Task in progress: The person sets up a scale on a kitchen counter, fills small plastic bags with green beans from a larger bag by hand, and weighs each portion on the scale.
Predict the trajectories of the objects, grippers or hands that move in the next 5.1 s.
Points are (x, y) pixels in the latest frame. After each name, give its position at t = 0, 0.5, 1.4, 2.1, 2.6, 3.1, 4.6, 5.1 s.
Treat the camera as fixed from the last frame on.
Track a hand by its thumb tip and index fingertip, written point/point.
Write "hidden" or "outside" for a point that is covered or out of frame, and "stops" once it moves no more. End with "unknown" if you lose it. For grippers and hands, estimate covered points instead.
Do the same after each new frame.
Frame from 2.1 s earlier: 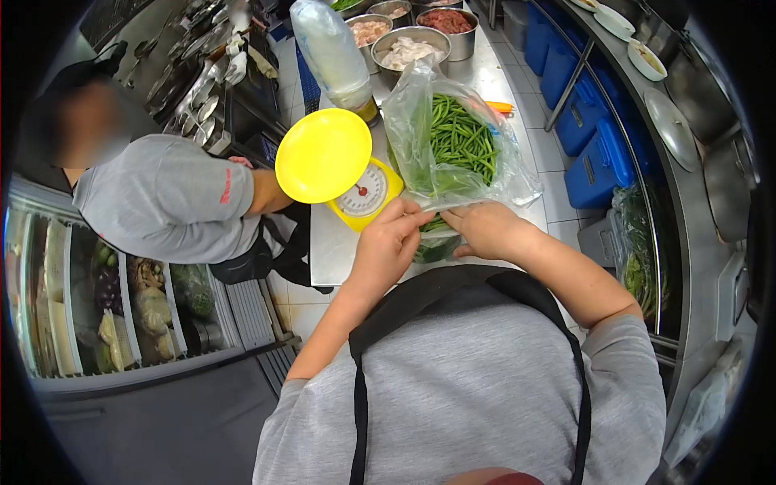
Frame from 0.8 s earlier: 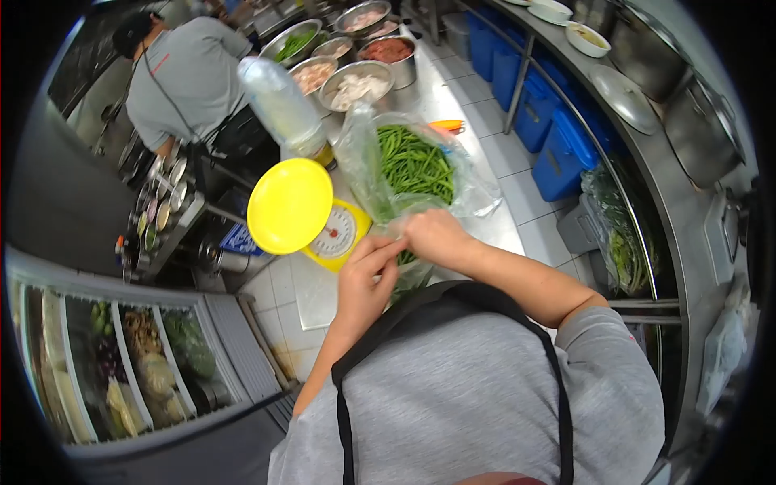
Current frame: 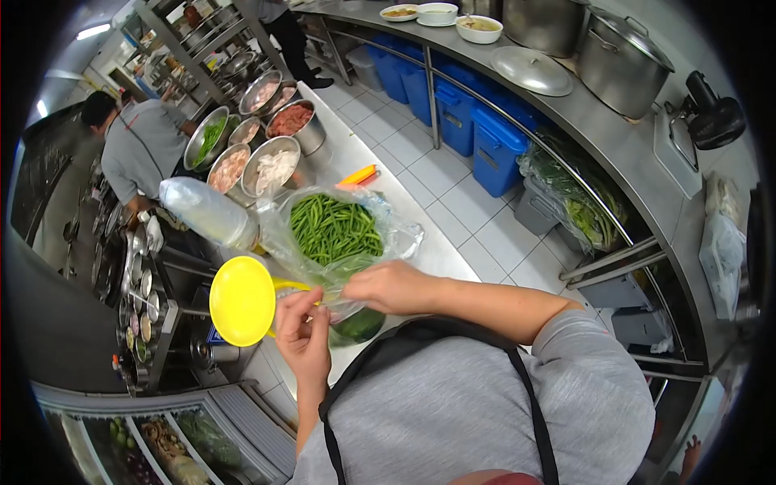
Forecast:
small plastic bag of green beans: (353, 316) (572, 125) (612, 112) (617, 96) (616, 104) stops
small clear plastic bag: (202, 209) (202, 209) (202, 209) (203, 210) (164, 185) (180, 199) (139, 176) (108, 185)
left hand: (325, 307)/(323, 290) (394, 243)/(387, 220) (390, 217)/(387, 201) (186, 197)/(183, 179) (127, 150)/(122, 162) (146, 177)/(148, 183) (113, 167)/(118, 168) (57, 198)/(67, 195)
right hand: (363, 306)/(345, 294) (588, 108)/(585, 104) (628, 87)/(628, 88) (604, 105)/(607, 94) (579, 126)/(579, 114) (328, 150)/(314, 137) (238, 236)/(228, 228) (241, 236)/(231, 218)

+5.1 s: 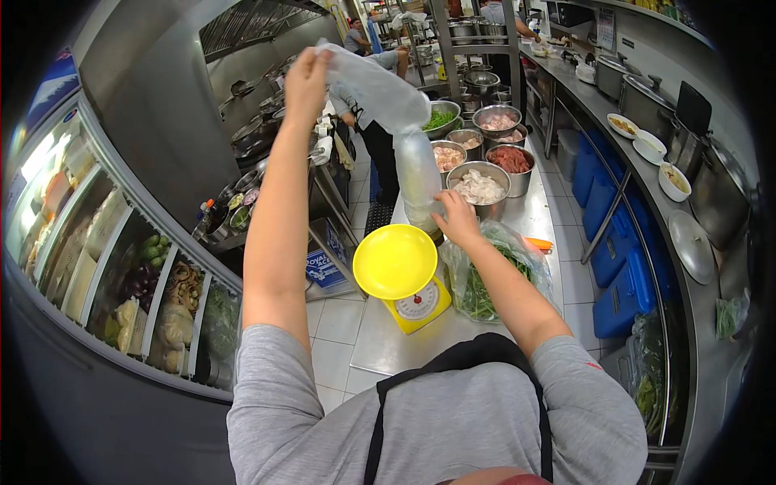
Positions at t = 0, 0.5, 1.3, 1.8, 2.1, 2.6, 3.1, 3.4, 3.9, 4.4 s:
small clear plastic bag: (373, 87) (383, 170) (487, 296) (480, 336) (448, 317) (450, 306) (432, 311) (445, 310) (452, 311) (454, 313)
left hand: (327, 51)/(333, 58) (305, 154)/(315, 145) (466, 313)/(469, 291) (449, 346)/(455, 340) (416, 327)/(427, 321) (420, 322)/(429, 315) (404, 328)/(411, 321) (416, 327)/(424, 320) (422, 327)/(432, 321) (424, 329)/(433, 323)
right hand: (435, 217)/(438, 198) (445, 157)/(445, 138) (495, 289)/(502, 274) (499, 329)/(502, 310) (521, 279)/(520, 268) (502, 299)/(491, 281) (524, 276)/(518, 266) (538, 290)/(533, 276) (507, 284)/(506, 260) (509, 303)/(496, 273)

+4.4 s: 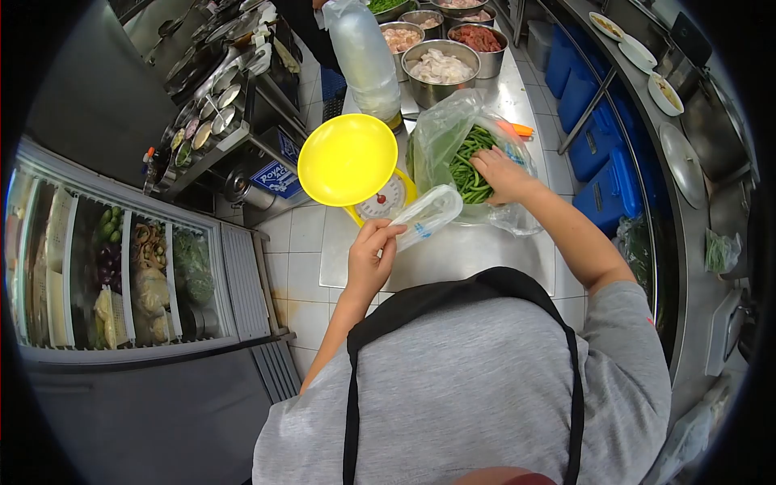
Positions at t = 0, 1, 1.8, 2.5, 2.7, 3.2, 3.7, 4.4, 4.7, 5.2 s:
small clear plastic bag: (427, 215) (465, 227) (484, 190) (467, 184) (488, 205) (481, 224) (478, 249) (462, 215) (469, 218) (459, 229)
handful of green beans: hidden (497, 146) (504, 153) (508, 162) (497, 155) (491, 174) (494, 176) (507, 150) (483, 160) (455, 207)
left hand: (393, 237)/(403, 229) (433, 228)/(430, 227) (476, 185)/(465, 157) (447, 149)/(439, 157) (473, 170)/(467, 172) (456, 204)/(466, 186) (452, 255)/(456, 235) (452, 217)/(449, 200) (461, 220)/(457, 193) (445, 218)/(455, 194)
right hand: (490, 197)/(473, 162) (488, 162)/(487, 133) (494, 173)/(490, 146) (493, 171)/(496, 148) (480, 168)/(485, 146) (480, 176)/(487, 157) (479, 180)/(495, 159) (490, 164)/(499, 142) (468, 173)/(469, 153) (456, 225)/(449, 205)

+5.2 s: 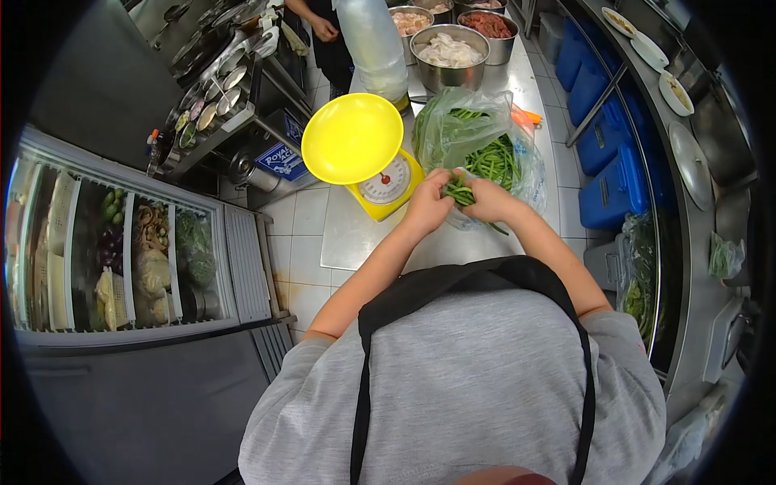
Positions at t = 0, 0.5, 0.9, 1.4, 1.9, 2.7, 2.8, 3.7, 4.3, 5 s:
small clear plastic bag: (463, 212) (477, 203) (468, 196) (473, 199) (470, 202) (467, 210) (469, 215) (465, 221) stops
left hand: (449, 200)/(460, 176) (466, 190)/(491, 169) (439, 182)/(455, 156) (451, 199)/(462, 163) (452, 195)/(465, 159) (438, 226)/(456, 188) (442, 234)/(463, 196) unknown
right hand: (460, 209)/(453, 188) (471, 196)/(464, 191) (489, 190)/(475, 180) (466, 164)/(472, 159) (464, 191)/(466, 180) (490, 159)/(486, 147) (490, 165)/(485, 151) (488, 147)/(498, 117) (491, 128)/(481, 103) (489, 158)/(494, 139)

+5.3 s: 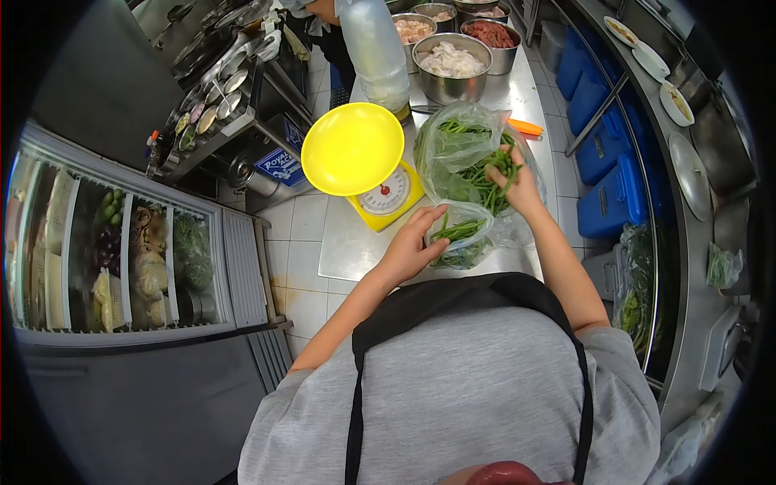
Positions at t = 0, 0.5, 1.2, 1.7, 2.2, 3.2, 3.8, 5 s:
small clear plastic bag: (458, 235) (458, 235) (460, 235) (462, 232) (459, 230) (447, 225) (449, 225) (469, 215)
handful of green beans: (503, 167) (504, 173) (512, 168) (511, 177) (455, 218) hidden hidden hidden
left hand: (446, 244)/(447, 206) (445, 245)/(448, 208) (445, 244)/(448, 209) (449, 235)/(452, 199) (447, 228)/(461, 188) (417, 240)/(431, 207) (421, 241)/(433, 207) (449, 194)/(466, 172)
right hand: (490, 169)/(496, 150) (482, 174)/(490, 162) (475, 172)/(473, 147) (508, 159)/(507, 147) (464, 236)/(457, 220) (495, 182)/(494, 159) (480, 180)/(483, 145) (491, 148)/(500, 117)

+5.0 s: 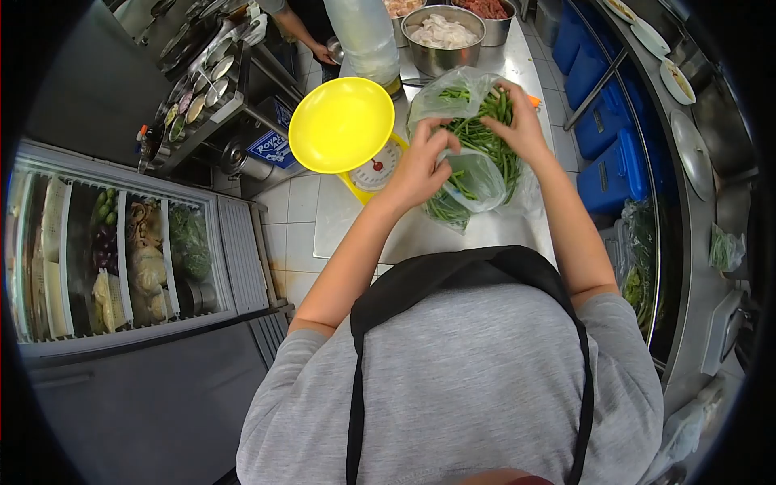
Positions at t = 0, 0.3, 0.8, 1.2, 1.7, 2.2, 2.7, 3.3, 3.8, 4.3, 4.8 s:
small clear plastic bag: (466, 188) (457, 190) (455, 189) (449, 204) (453, 194) (455, 188) (447, 197) (448, 196) (446, 196) (457, 191) (474, 199)
handful of green beans: (497, 112) (500, 133) (508, 128) (443, 172) (454, 184) hidden hidden hidden hidden hidden hidden
handful of green beans: hidden hidden hidden hidden hidden hidden hidden hidden (502, 145) (524, 126) (511, 138)
left hand: (444, 166)/(461, 143) (425, 183)/(445, 168) (435, 186)/(448, 153) (434, 190)/(446, 158) (433, 193)/(448, 160) (432, 196)/(435, 153) (421, 222)/(432, 182) (423, 223)/(435, 181) (421, 222)/(433, 181) (439, 211)/(443, 167) (466, 203)/(464, 163)
right hand: (486, 118)/(495, 87) (480, 135)/(493, 110) (496, 113)/(495, 106) (449, 191)/(446, 180) (473, 199)/(449, 177) (463, 178)/(466, 170) (493, 168)/(485, 151) (478, 171)/(477, 143) (494, 148)/(484, 128) (507, 119)/(505, 107) (495, 131)/(497, 126)

